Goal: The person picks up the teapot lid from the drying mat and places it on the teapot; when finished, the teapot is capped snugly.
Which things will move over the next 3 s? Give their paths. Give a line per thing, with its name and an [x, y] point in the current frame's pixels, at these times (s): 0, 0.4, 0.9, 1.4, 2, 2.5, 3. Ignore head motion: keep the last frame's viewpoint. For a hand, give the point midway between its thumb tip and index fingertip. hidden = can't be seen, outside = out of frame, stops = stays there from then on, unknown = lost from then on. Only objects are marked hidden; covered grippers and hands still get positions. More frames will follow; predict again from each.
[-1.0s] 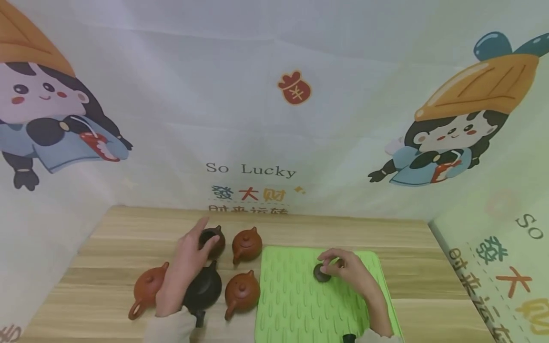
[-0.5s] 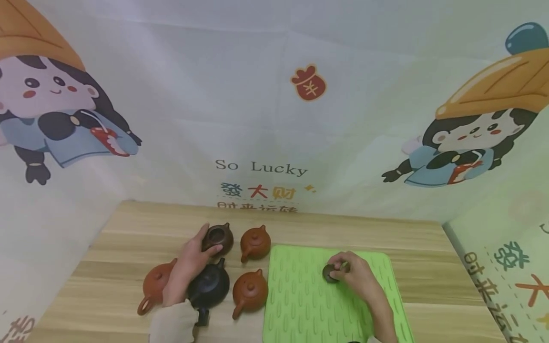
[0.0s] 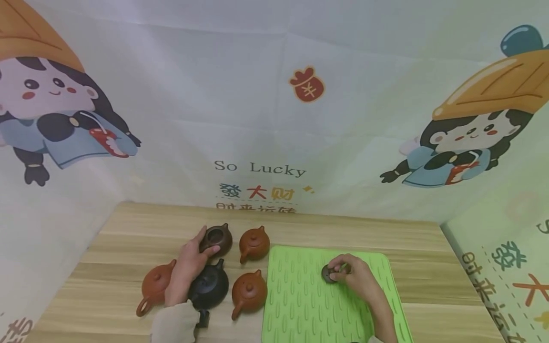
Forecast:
dark brown teapot lid: [329, 274] [329, 272] [313, 262] [281, 255] [248, 240] [226, 234] [215, 236]
right hand: [318, 265] [318, 263] [303, 255] [274, 247] [242, 233] [222, 229] [213, 227]

